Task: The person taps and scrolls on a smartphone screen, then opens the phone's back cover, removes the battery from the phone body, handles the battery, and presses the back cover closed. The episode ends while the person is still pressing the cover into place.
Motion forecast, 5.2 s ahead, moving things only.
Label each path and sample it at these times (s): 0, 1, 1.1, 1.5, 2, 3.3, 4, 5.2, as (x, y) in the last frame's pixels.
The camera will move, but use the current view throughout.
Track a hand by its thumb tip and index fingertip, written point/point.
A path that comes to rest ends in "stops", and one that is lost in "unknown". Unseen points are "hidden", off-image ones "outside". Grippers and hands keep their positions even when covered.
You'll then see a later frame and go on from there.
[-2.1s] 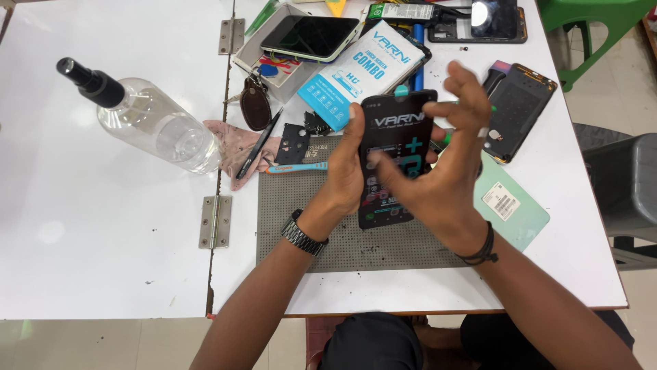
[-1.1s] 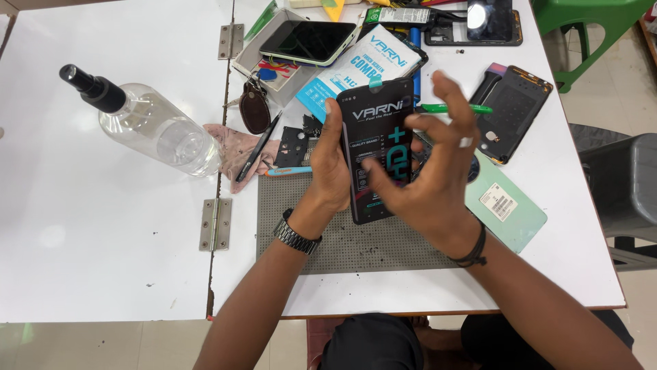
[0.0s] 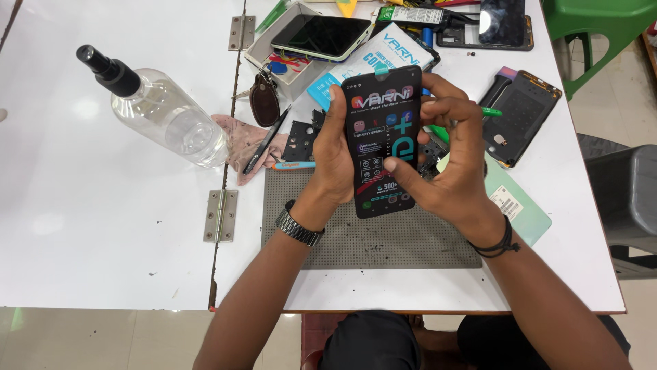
black smartphone with printed VARNI screen film: (383, 143) (383, 144) (384, 144) (395, 154) (398, 159) stops
left hand: (328, 88)/(409, 97) (332, 91)/(406, 102) (333, 90)/(409, 99) (346, 96)/(423, 108) (354, 101)/(427, 115) (353, 103)/(427, 108) (358, 106)/(429, 115) (359, 105)/(429, 114)
right hand: (388, 160)/(431, 108) (426, 138)/(436, 116) (427, 134)/(437, 112) (448, 120)/(467, 105) (437, 120)/(470, 101) (392, 158)/(459, 104) (434, 121)/(460, 103) (436, 120)/(461, 104)

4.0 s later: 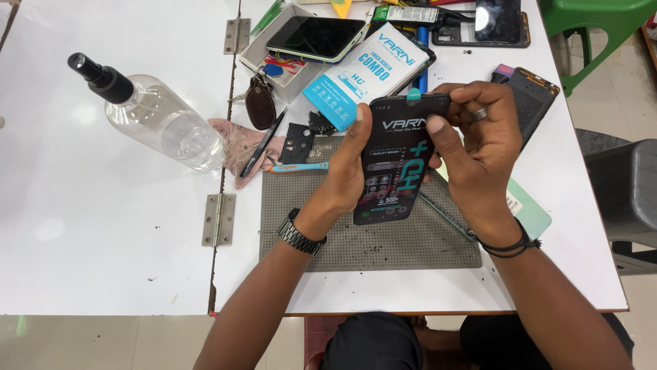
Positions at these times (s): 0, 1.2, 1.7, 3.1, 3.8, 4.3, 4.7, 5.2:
black smartphone with printed VARNI screen film: (396, 160) (397, 160) (396, 159) (397, 160) (396, 161) (403, 166) (404, 167) (410, 173)
left hand: (355, 107)/(426, 114) (355, 106)/(426, 113) (354, 105)/(424, 112) (355, 107)/(426, 114) (354, 109)/(422, 113) (366, 112)/(432, 122) (371, 114)/(436, 123) (379, 120)/(422, 135)
right hand: (431, 120)/(457, 102) (434, 119)/(458, 103) (411, 132)/(456, 99) (429, 119)/(453, 101) (410, 129)/(460, 91) (418, 132)/(497, 91) (393, 152)/(468, 106) (392, 158)/(467, 107)

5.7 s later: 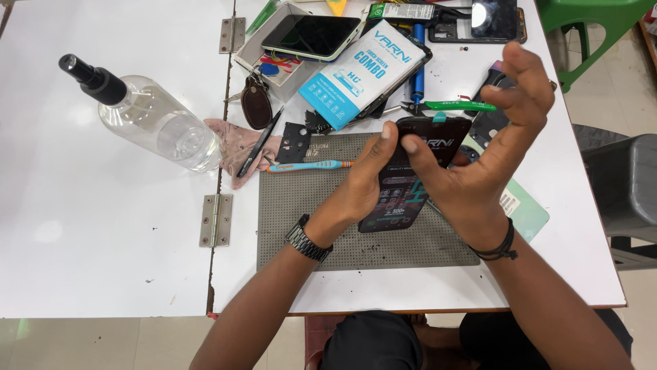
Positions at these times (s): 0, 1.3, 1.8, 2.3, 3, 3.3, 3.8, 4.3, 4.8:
left hand: (384, 123)/(431, 139) (380, 122)/(428, 132) (391, 127)/(435, 151) (375, 116)/(429, 124) (375, 119)/(426, 124) (377, 117)/(428, 125) (367, 113)/(429, 125) (360, 108)/(432, 120) (366, 113)/(431, 123)
right hand: (408, 141)/(487, 94) (416, 138)/(473, 108) (415, 138)/(474, 108) (429, 124)/(474, 103) (419, 137)/(438, 114) (417, 137)/(437, 113) (426, 129)/(435, 97) (446, 124)/(469, 97) (421, 135)/(475, 100)

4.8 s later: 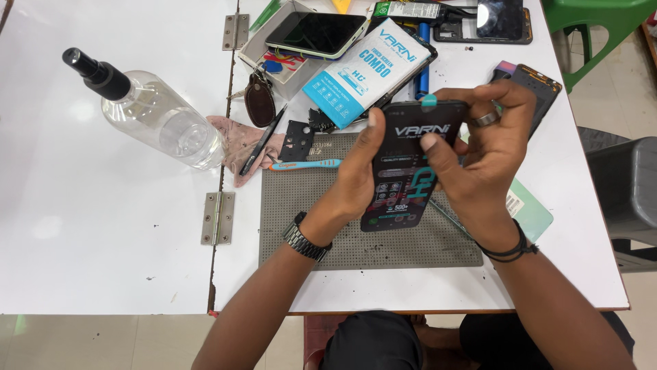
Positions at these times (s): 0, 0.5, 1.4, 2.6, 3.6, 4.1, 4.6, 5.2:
black smartphone with printed VARNI screen film: (410, 166) (417, 172) (403, 159) (404, 159) (398, 156) (402, 160) (397, 156) (392, 152)
left hand: (369, 112)/(434, 123) (385, 120)/(428, 147) (356, 104)/(430, 110) (360, 109)/(435, 103) (352, 105)/(432, 102) (357, 110)/(433, 108) (348, 103)/(429, 111) (339, 103)/(416, 101)
right hand: (424, 135)/(479, 100) (399, 151)/(470, 100) (430, 132)/(495, 99) (412, 142)/(484, 96) (414, 143)/(476, 105) (380, 166)/(462, 112) (416, 152)/(457, 130) (378, 175)/(431, 123)

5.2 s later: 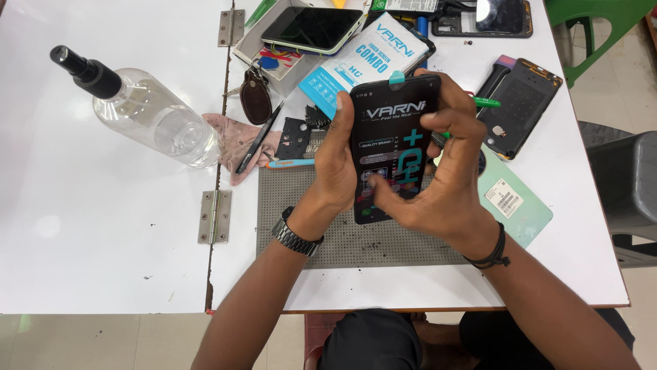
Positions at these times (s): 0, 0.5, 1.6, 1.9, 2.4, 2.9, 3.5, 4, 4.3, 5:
black smartphone with printed VARNI screen film: (390, 149) (393, 148) (384, 141) (384, 139) (378, 139) (378, 139) (379, 139) stops
left hand: (336, 99)/(415, 97) (339, 97)/(422, 100) (324, 84)/(413, 89) (323, 86)/(411, 93) (317, 85)/(404, 96) (323, 84)/(403, 97) (322, 84)/(401, 93) (330, 86)/(408, 90) stops
right hand: (377, 172)/(429, 119) (415, 152)/(449, 125) (401, 169)/(440, 128) (374, 194)/(412, 119) (383, 207)/(398, 122) (369, 207)/(395, 119) (381, 179)/(406, 120) (388, 160)/(428, 109) (382, 164)/(423, 108) (416, 152)/(434, 129)

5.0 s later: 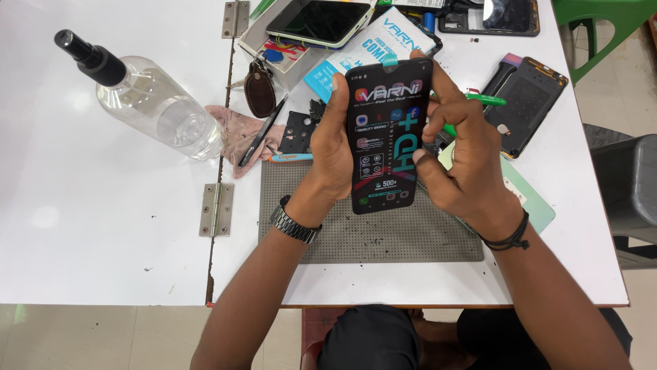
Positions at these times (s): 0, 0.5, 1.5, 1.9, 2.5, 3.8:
right hand: (420, 149)/(439, 126) (393, 163)/(426, 115) (407, 151)/(426, 119) (413, 151)/(431, 122) (408, 146)/(443, 118) (430, 142)/(444, 116)

